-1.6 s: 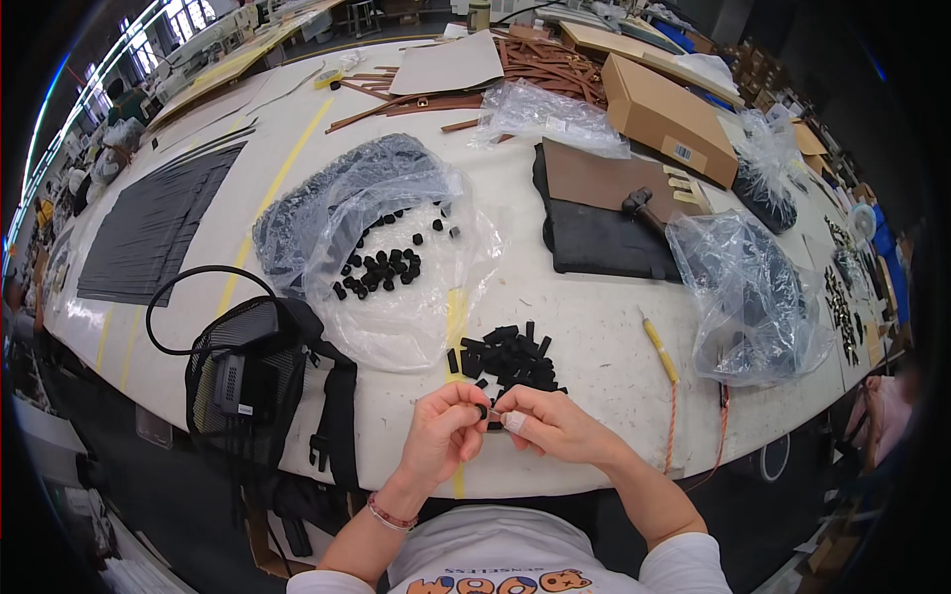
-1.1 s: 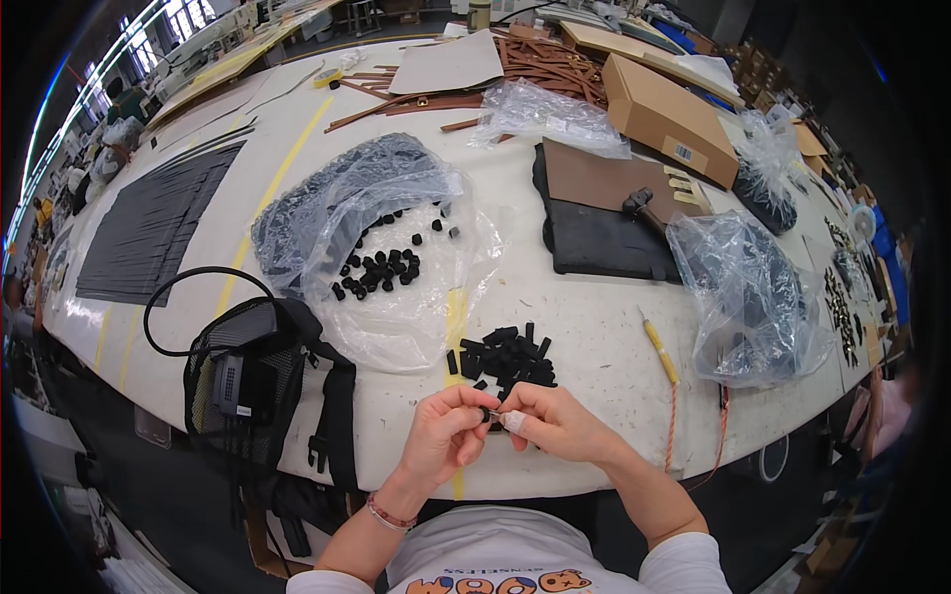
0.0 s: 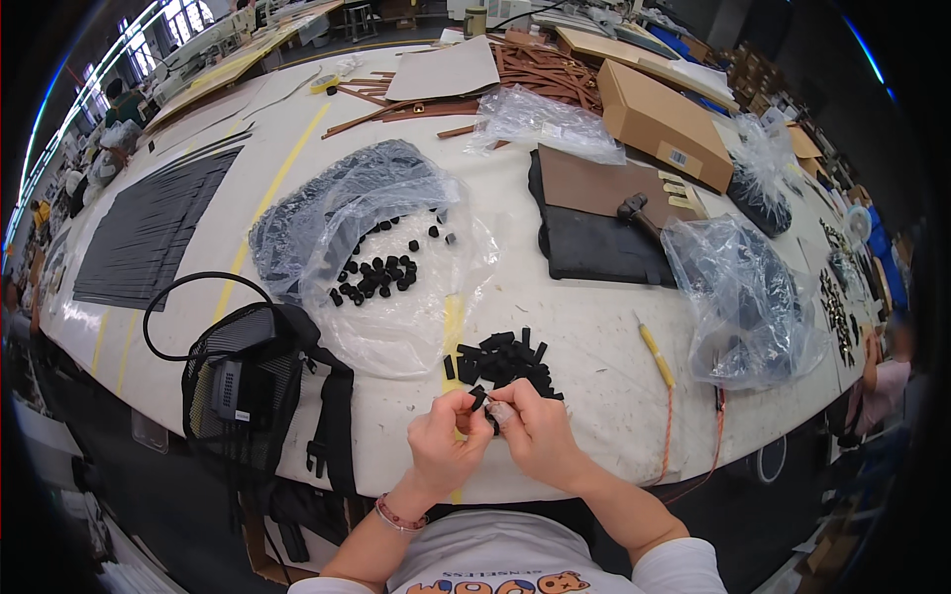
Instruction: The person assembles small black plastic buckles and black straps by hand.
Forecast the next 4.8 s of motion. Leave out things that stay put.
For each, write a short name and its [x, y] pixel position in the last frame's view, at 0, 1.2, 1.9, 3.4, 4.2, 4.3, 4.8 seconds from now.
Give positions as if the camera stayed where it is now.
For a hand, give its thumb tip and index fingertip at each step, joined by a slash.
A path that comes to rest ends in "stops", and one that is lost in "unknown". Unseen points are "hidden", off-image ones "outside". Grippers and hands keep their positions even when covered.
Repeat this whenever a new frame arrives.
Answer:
metal tweezers: [495, 407] [555, 351] [527, 397] [530, 409] [522, 402] [517, 406] [495, 416]
small black strap loop: [478, 399] [383, 312] stops
small black strap loop: hidden hidden [507, 410] [510, 440] [496, 417] [495, 414] [477, 410]
left hand: [479, 407]/[467, 397] [459, 370]/[462, 355] [495, 409]/[501, 405] [503, 446]/[499, 441] [498, 423]/[496, 420] [489, 418]/[486, 416] [471, 410]/[480, 402]
right hand: [500, 406]/[500, 400] [560, 358]/[558, 348] [521, 417]/[517, 418] [526, 441]/[518, 428] [510, 412]/[515, 409] [504, 411]/[509, 402] [506, 421]/[498, 421]

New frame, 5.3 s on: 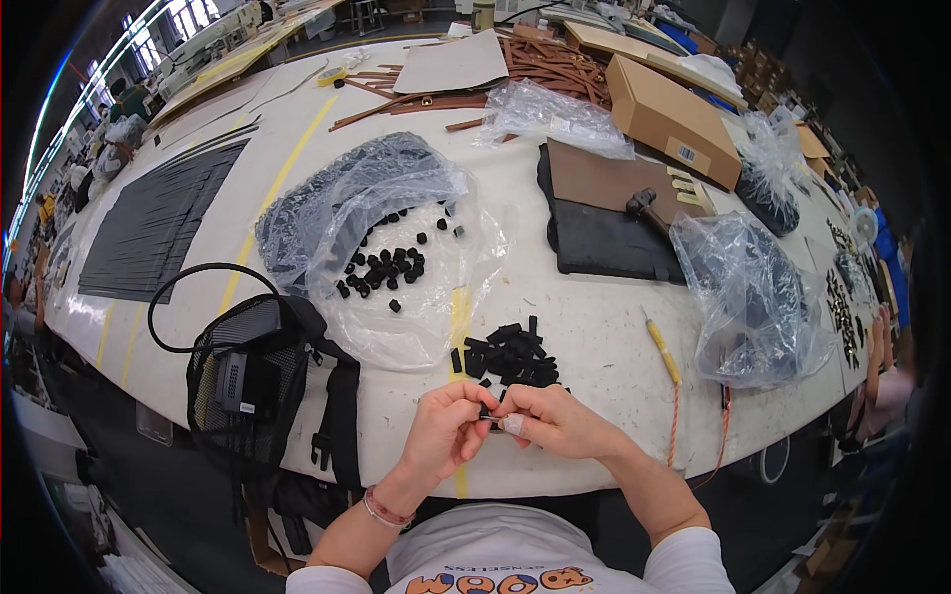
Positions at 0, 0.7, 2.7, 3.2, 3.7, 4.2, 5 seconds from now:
metal tweezers: [498, 419] [492, 399] [536, 354] [561, 383] [541, 404] [537, 361] [531, 307]
small black strap loop: [484, 411] [475, 387] [375, 304] stops
left hand: [476, 409]/[490, 403] [473, 394]/[462, 383] unknown
right hand: [508, 424]/[504, 424] [497, 400]/[496, 394] [514, 382]/[499, 370] [537, 397]/[527, 380] [525, 407]/[519, 393] [519, 406]/[515, 392] [546, 322]/[537, 317]

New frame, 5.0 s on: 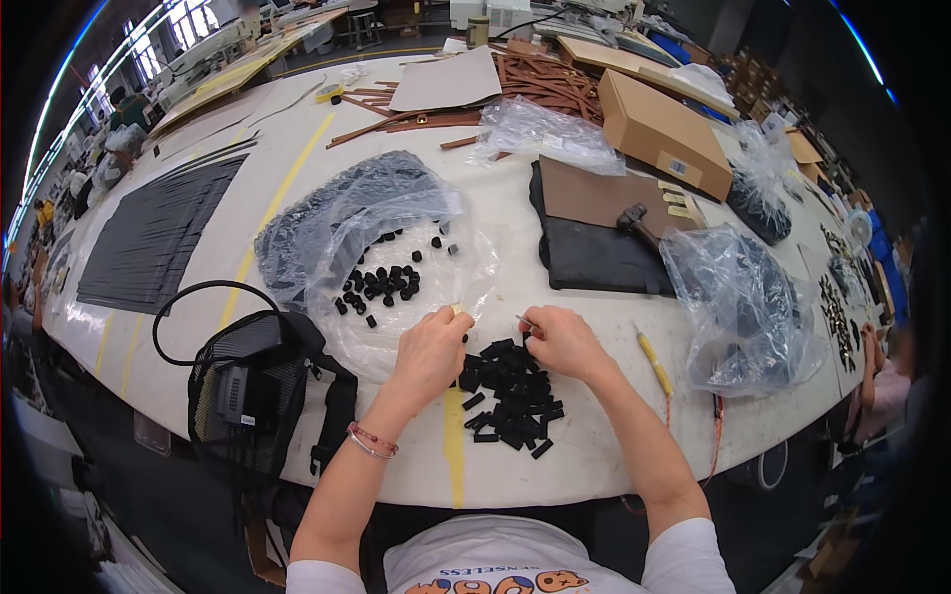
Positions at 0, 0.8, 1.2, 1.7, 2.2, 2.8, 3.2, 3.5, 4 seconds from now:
metal tweezers: [525, 322] [549, 400] [537, 403] [533, 408] [538, 417] [528, 412] [534, 419] [532, 417] [512, 427]
small black strap loop: hidden [513, 397] [515, 408] [516, 414] [517, 421] [517, 444] [520, 453] [511, 442] [497, 422]
left hand: [455, 342]/[465, 328] [497, 389]/[507, 383] [510, 411]/[515, 403] [510, 417]/[507, 417] [511, 425]/[511, 424] [508, 448]/[507, 444] [513, 456]/[509, 454] [506, 423]/[504, 420] [489, 422]/[501, 414]
right hand: [539, 337]/[531, 332] [532, 400]/[532, 394] [526, 417]/[521, 414] [528, 411]/[526, 402] [529, 425]/[520, 407] [526, 443]/[518, 439] [529, 448]/[526, 443] [517, 417]/[519, 411] [520, 430]/[513, 437]

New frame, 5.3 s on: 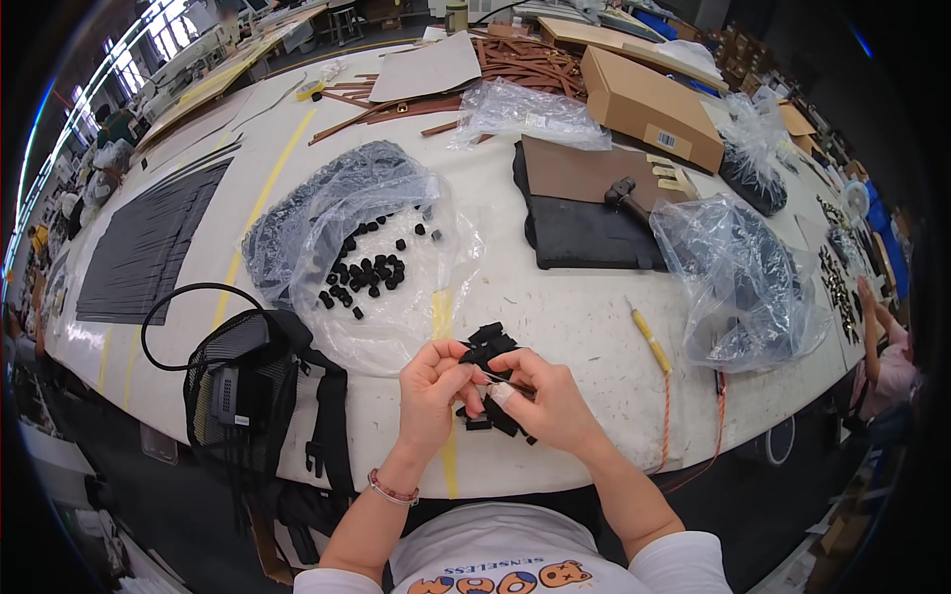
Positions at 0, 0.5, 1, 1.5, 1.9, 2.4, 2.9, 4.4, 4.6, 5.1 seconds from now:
metal tweezers: [508, 382] [513, 371] [503, 382] [505, 310] [510, 347] [510, 356] [505, 359] [497, 380] [497, 391] [524, 360]
small black strap loop: [478, 371] [490, 370] [491, 383] [476, 309] stops
small black strap loop: hidden hidden hidden hidden [485, 362] [488, 368] [484, 370] [484, 372] [484, 376] [499, 386]
left hand: [465, 366]/[463, 354] [488, 379]/[486, 367] [479, 376]/[481, 375] [454, 348]/[456, 337] [484, 364]/[490, 357] [482, 367]/[490, 365] [478, 366]/[486, 362] [480, 370]/[480, 373] [480, 377]/[478, 375] [493, 395]/[487, 392]
right hand: [505, 384]/[502, 369] [507, 375]/[509, 374] [500, 380]/[505, 374] [511, 329]/[511, 320] [504, 363]/[503, 361] [505, 369]/[501, 370] [502, 374]/[495, 367] [498, 376]/[495, 367] [500, 379]/[495, 369] [505, 386]/[505, 388]

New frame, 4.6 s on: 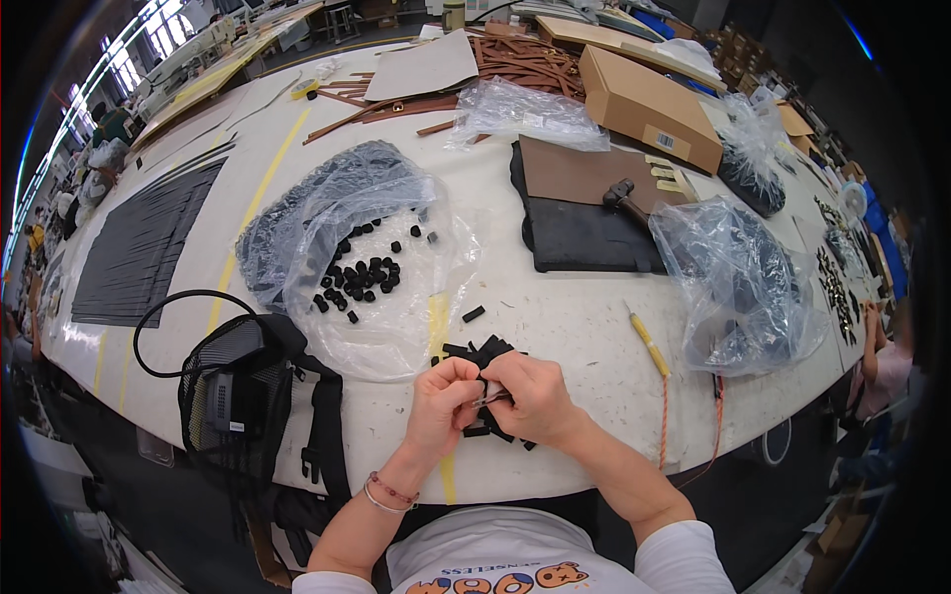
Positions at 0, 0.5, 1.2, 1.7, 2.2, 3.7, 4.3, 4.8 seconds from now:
metal tweezers: [495, 396] [523, 366] [505, 383] [482, 379] [483, 388] [482, 333] [495, 365] [505, 362]
small black strap loop: [473, 313] [473, 313] [473, 313] [473, 313] [473, 313] [473, 313] [478, 363] [478, 360]
small black strap loop: [483, 388] [496, 403] [463, 375] [468, 377] [473, 384] [385, 287] stops
left hand: [478, 382]/[476, 380] [490, 400]/[484, 398] [462, 373]/[466, 365] [461, 375]/[473, 368] [464, 378]/[476, 373] [406, 335]/[402, 319] [470, 363]/[472, 364] [465, 359]/[473, 368]
right hand: [498, 384]/[493, 375] [503, 392]/[503, 394] [496, 388]/[498, 375] [494, 382]/[491, 389] [492, 389]/[494, 392] [488, 344]/[485, 331] [496, 370]/[494, 357] [491, 367]/[486, 361]

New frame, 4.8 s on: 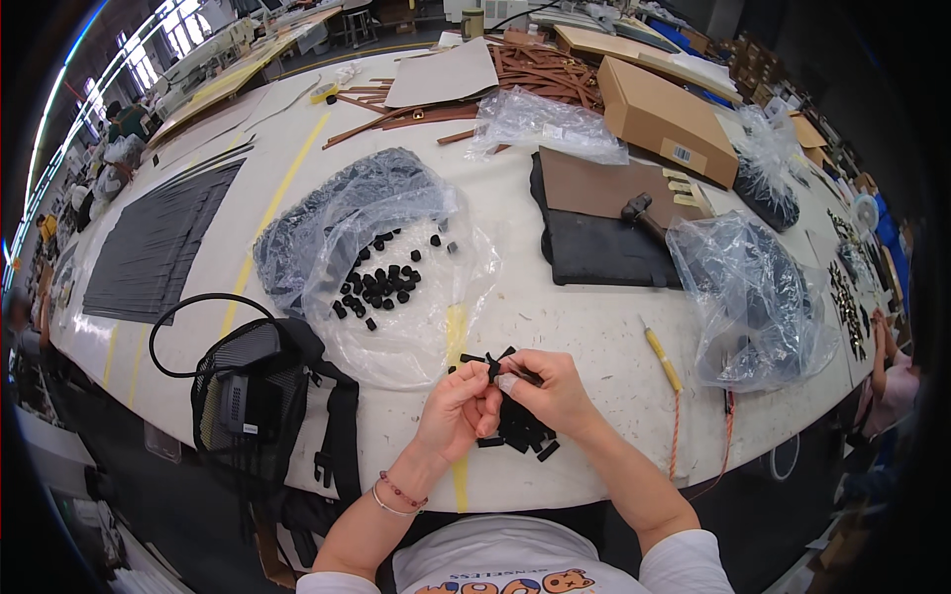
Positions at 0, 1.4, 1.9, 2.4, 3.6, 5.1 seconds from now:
metal tweezers: [520, 374] [513, 401] [526, 384] [525, 377] [496, 399] [500, 381]
small black strap loop: [493, 371] [500, 391] [509, 393] [511, 408] [487, 395] [491, 378]
left hand: [480, 370]/[488, 379] [497, 390]/[496, 387] [504, 402]/[504, 396] [501, 409]/[499, 407] [475, 389]/[486, 383] [480, 383]/[482, 376]
right hand: [506, 378]/[501, 373] [512, 391]/[514, 382] [524, 394]/[505, 374] [521, 409]/[521, 403] [507, 402]/[504, 403] [511, 387]/[510, 383]

